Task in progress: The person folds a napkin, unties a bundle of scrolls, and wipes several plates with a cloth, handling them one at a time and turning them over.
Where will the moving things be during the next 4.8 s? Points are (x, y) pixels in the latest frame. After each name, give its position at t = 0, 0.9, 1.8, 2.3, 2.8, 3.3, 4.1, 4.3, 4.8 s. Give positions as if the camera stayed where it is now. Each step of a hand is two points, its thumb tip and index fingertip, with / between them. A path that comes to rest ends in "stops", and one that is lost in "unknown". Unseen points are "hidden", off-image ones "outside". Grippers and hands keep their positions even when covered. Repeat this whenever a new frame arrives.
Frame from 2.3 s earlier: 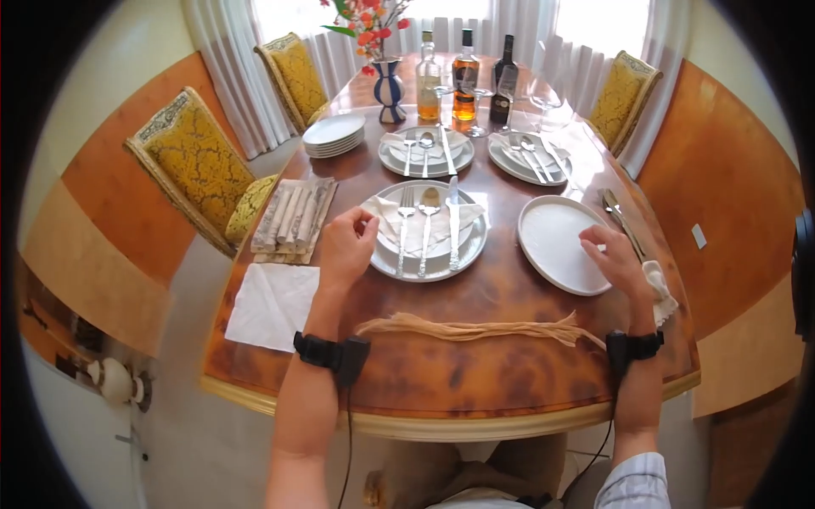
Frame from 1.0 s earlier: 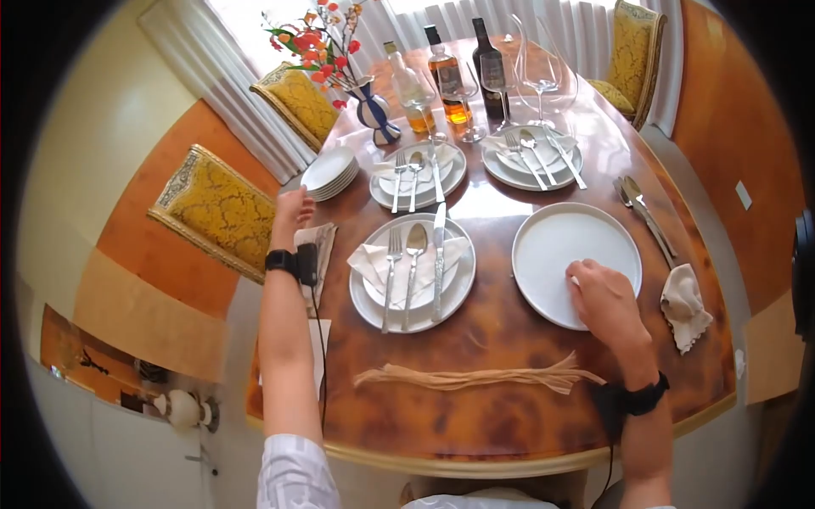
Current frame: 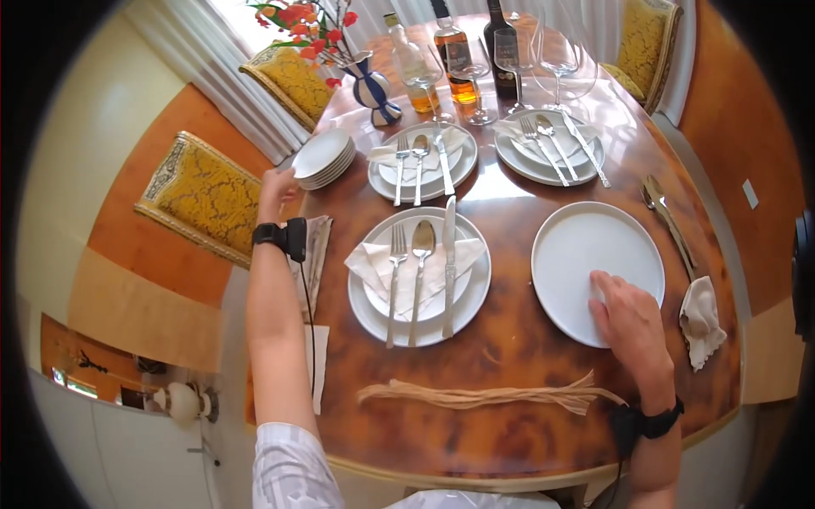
silver table knife: (450, 265) (450, 265) (449, 259) (620, 217) (668, 229) (660, 289) stops
silver fork: (395, 280) (395, 280) (381, 269) (375, 270) (380, 261) (383, 271) (388, 285) (400, 282) (665, 233)
silver spoon: (419, 274) (419, 274) (419, 274) (419, 274) (419, 274) (419, 274) (416, 287) (426, 282) (669, 239)
white paper napkin: (413, 271) (413, 271) (413, 271) (413, 271) (413, 271) (413, 271) (413, 271) (401, 286) (433, 288)
crumpled beige cloth: (700, 321) (700, 321) (700, 321) (700, 321) (686, 317) (685, 427) (705, 400) stops
left hand: (297, 165)/(294, 176) (409, 304)/(395, 305) (394, 296)/(390, 302) (396, 297)/(394, 302) (401, 297)/(397, 303) (433, 311)/(433, 317) (386, 291)/(379, 290) (390, 298)/(383, 294) (391, 301)/(384, 297)
right hand: (598, 301)/(599, 279) (570, 330)/(570, 319) (448, 304)/(473, 298) (650, 243)/(656, 252) (689, 260)/(690, 272) (673, 362)/(675, 356) (418, 290)/(439, 285) (423, 279)/(443, 278) (676, 228)/(679, 227)

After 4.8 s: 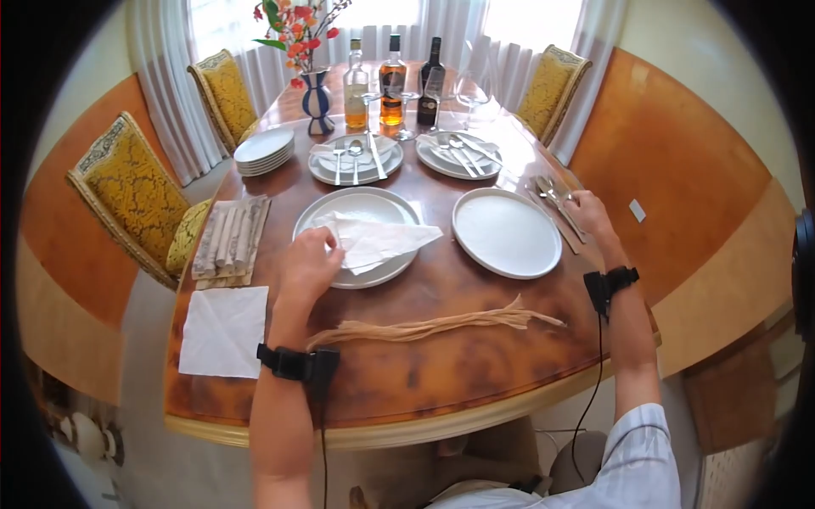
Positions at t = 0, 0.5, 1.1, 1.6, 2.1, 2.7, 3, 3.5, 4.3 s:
silver fork: (555, 204) (542, 195) (547, 202) stops
white paper napkin: (374, 242) (373, 239) (390, 228) (407, 246) (418, 243) (429, 254) (431, 261) (424, 270) (426, 272)
left hand: (338, 251)/(329, 251) (343, 248)/(332, 243) (380, 230)/(381, 229) (383, 220)/(388, 224) (388, 223)/(402, 227) (420, 241)/(423, 233) (429, 252)/(414, 235) (407, 239)/(417, 241) (412, 249)/(414, 239)
right hand: (563, 200)/(566, 202) (562, 203)/(561, 194) (425, 243)/(423, 221) (442, 236)/(430, 242) (445, 239)/(452, 202) (425, 271)/(426, 223) (434, 256)/(424, 250) (433, 257)/(423, 266) (432, 253)/(427, 261)

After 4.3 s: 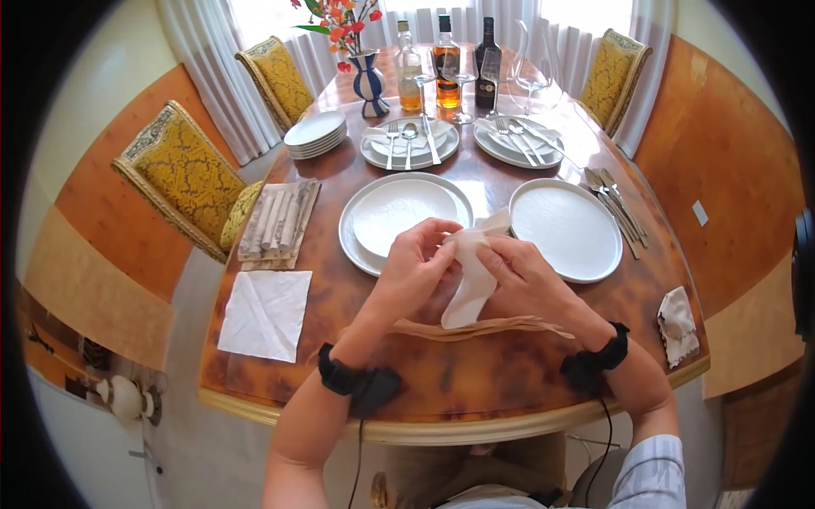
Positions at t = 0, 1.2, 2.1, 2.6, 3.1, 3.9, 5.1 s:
white paper napkin: (472, 270) (465, 275) (461, 279) (461, 280) (461, 279) (461, 284) (461, 292)
left hand: (458, 244)/(462, 233) (470, 266)/(463, 252) (467, 272)/(459, 254) (468, 274)/(455, 260) (465, 276)/(459, 256) (468, 278)/(458, 265) (468, 286)/(455, 268)
right hand: (478, 251)/(474, 258) (475, 277)/(480, 277) (468, 283)/(478, 278) stops

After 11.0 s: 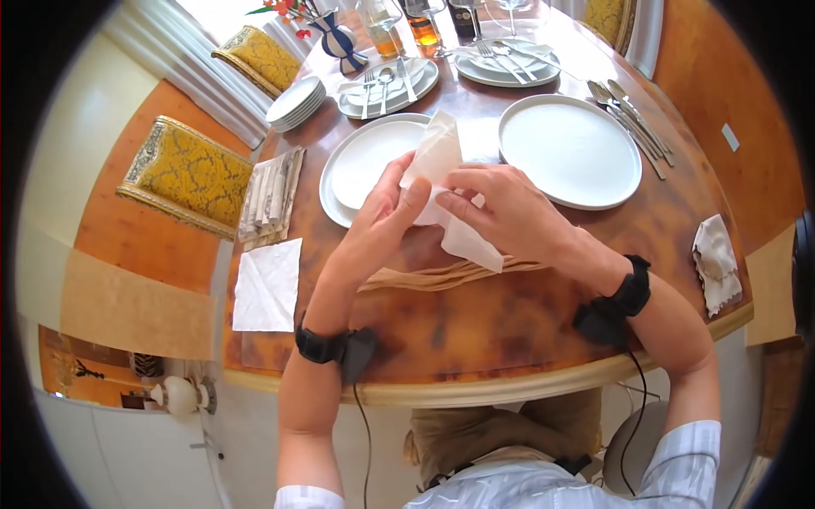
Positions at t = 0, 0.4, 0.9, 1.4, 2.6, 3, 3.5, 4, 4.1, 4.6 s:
white paper napkin: (446, 191) (440, 153) (461, 211) (475, 195) (391, 179) (274, 274) (267, 281) stops
left hand: (427, 179)/(424, 155) (389, 170)/(387, 142) (391, 167)/(395, 161) (408, 179)/(414, 172) (329, 152)/(337, 153) (242, 254)/(244, 258) (233, 261)/(226, 261) (345, 200)/(347, 191) (410, 183)/(412, 179) (433, 188)/(429, 190)
right hand: (442, 200)/(449, 197) (491, 110)/(488, 119) (519, 169)/(515, 179) (530, 163)/(533, 174) (541, 154)/(533, 159) (527, 178)/(520, 180) (526, 185)/(521, 185) (526, 198)/(523, 194) (524, 202)/(521, 197) (509, 226)/(512, 221)

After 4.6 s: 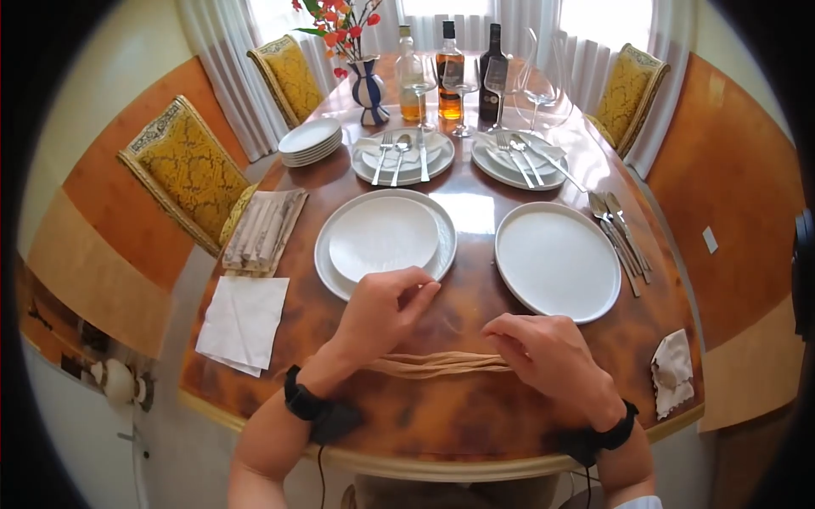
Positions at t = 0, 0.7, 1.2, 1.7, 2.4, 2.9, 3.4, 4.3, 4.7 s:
silver table knife: (423, 155) (423, 155) (423, 155) (423, 155) (420, 139) hidden hidden (372, 154) (384, 136)
silver spoon: (400, 157) (400, 157) (400, 157) (400, 157) (400, 157) (399, 153) (401, 139) (366, 153) (376, 134)
silver fork: (382, 158) (382, 158) (382, 158) (382, 158) (382, 158) (382, 158) (382, 158) (377, 158) (386, 137)
left hand: (433, 286)/(427, 285) (428, 278)/(426, 281) (436, 294)/(429, 296) (436, 302)/(432, 299) (401, 251)/(393, 264) (400, 254)/(392, 264) (394, 256)/(391, 266) stops
right hand: (495, 338)/(499, 333) (511, 320)/(509, 311) (508, 325)/(508, 321) (491, 318)/(490, 312) (426, 155)/(432, 143) (410, 158)/(416, 148) (409, 152)/(418, 151) (373, 170)/(396, 166) (389, 151)/(402, 155)

